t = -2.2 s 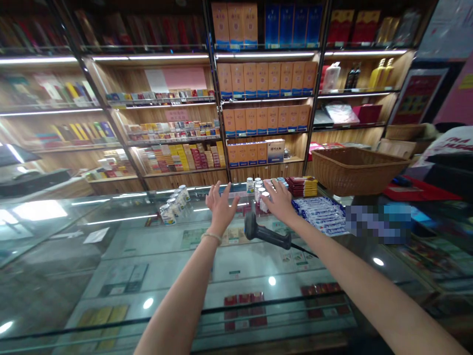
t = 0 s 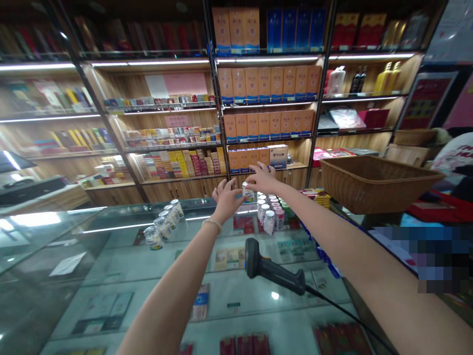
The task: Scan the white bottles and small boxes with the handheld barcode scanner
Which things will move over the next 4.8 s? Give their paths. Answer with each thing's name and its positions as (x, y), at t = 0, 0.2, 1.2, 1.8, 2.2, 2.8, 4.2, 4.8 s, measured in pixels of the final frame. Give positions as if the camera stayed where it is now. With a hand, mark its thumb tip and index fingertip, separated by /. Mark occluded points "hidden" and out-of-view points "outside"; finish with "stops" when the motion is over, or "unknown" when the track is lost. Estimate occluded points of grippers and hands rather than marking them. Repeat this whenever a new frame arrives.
small white bottle with yellow-green label: (248, 192) (251, 198) (259, 220) (258, 223) (252, 216) (253, 223) (247, 225) (238, 232)
left hand: (245, 197)/(244, 194) (248, 205)/(247, 201) (257, 228)/(252, 221) (259, 231)/(259, 226) (256, 226)/(248, 221) (253, 227)/(246, 221) (242, 234)/(236, 220) (235, 239)/(230, 226)
right hand: (243, 186)/(245, 185) (247, 193)/(248, 191) (256, 212)/(254, 208) (264, 211)/(253, 205) (259, 206)/(259, 203) (260, 220)/(267, 219) (259, 227)/(258, 215) (249, 264)/(260, 215)

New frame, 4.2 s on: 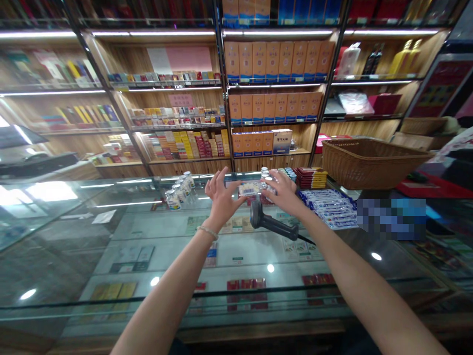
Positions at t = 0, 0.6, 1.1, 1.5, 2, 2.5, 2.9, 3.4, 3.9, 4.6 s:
small white bottle with yellow-green label: (251, 188) (243, 194) stops
black handheld barcode scanner: (271, 223) (271, 223) (262, 217) (268, 207) (255, 221) (256, 220) (256, 218) (262, 211) (263, 217) (266, 225)
left hand: (246, 196)/(242, 185) (240, 201)/(236, 190) (239, 202)/(235, 191) stops
right hand: (261, 192)/(260, 183) (251, 219)/(262, 181) (258, 230)/(266, 216) (270, 220)/(273, 210) (259, 239)/(258, 221) (259, 237)/(261, 221) (260, 233)/(263, 217) (267, 223)/(267, 210) (267, 228)/(268, 217) (252, 206)/(260, 191)

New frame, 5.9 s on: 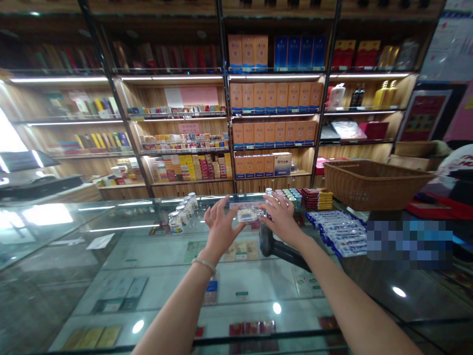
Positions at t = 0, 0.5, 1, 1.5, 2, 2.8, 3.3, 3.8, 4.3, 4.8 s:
small white bottle with yellow-green label: (249, 214) (250, 218) (250, 211) (252, 209) (252, 210) (224, 206) (184, 225) (172, 235) stops
left hand: (242, 222)/(240, 208) (247, 226)/(243, 212) (246, 217)/(244, 214) (249, 218)/(248, 214) (246, 216)/(244, 214) (217, 214)/(218, 213) (176, 235)/(177, 236) (165, 247)/(168, 244) (167, 248)/(169, 248) (167, 245)/(165, 243)
right hand: (262, 216)/(259, 211) (259, 212)/(261, 215) (259, 209)/(258, 205) (255, 213)/(255, 212) (255, 210)/(257, 215) (227, 208)/(230, 212) (188, 231)/(190, 233) (175, 240)/(177, 242) stops

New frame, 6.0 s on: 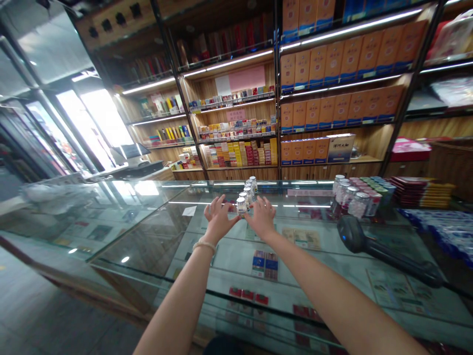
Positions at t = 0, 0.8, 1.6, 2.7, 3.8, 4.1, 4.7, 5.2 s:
left hand: (239, 216)/(234, 209) (239, 209)/(231, 192) (286, 189)/(278, 172) (359, 190)/(350, 172) (352, 186)/(348, 171) (349, 186)/(344, 173) (344, 186)/(339, 173) (342, 193)/(337, 178)
right hand: (246, 212)/(249, 208) (253, 206)/(257, 188) (314, 193)/(310, 173) (390, 194)/(385, 176) (370, 191)/(366, 175) (370, 199)/(361, 183) (361, 202)/(358, 188) (357, 202)/(359, 182)

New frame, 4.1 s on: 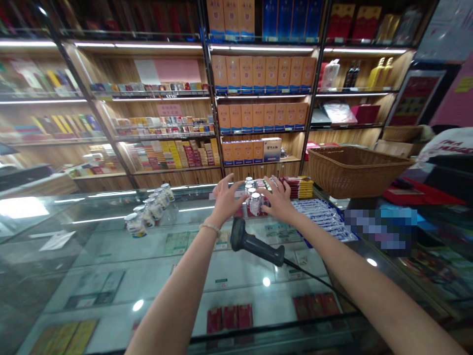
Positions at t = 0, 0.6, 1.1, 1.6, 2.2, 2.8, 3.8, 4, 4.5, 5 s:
small white bottle with pink label: (255, 203) (255, 203) (252, 205) (252, 204) (251, 204) (250, 195) (236, 194) (233, 201) stops
left hand: (247, 196)/(244, 184) (244, 196)/(241, 184) (244, 202)/(241, 188) (247, 213)/(246, 206) (246, 214)/(246, 210) (244, 198)/(245, 196) (230, 199)/(230, 197) (227, 207)/(227, 203) (224, 212)/(225, 208) (225, 212)/(228, 208)
right hand: (264, 205)/(257, 192) (259, 208)/(256, 196) (255, 208)/(256, 191) (256, 210)/(257, 202) (255, 211)/(257, 209) (254, 197)/(255, 197) (242, 197)/(242, 197) (238, 204)/(239, 204) (237, 208)/(237, 208) (235, 213)/(236, 204)

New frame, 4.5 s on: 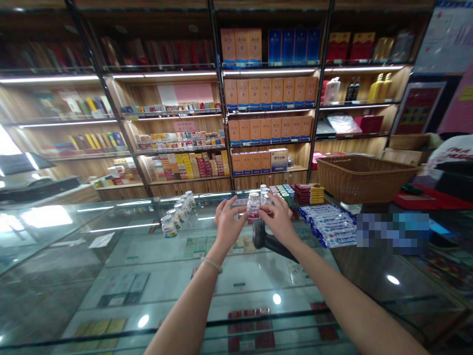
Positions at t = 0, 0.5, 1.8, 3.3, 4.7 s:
black handheld barcode scanner: (271, 242) (271, 242) (271, 242) (271, 242) (267, 228)
small white bottle with pink label: (253, 205) (254, 206) (257, 205) (252, 212) (243, 208)
left hand: (247, 212)/(247, 209) (247, 213)/(249, 210) (251, 217)/(248, 210) (246, 220)/(243, 210) (238, 217)/(234, 207)
right hand: (259, 209)/(258, 209) (257, 213)/(257, 206) (270, 202)/(270, 190) (265, 212)/(262, 202) (273, 240)/(271, 228)

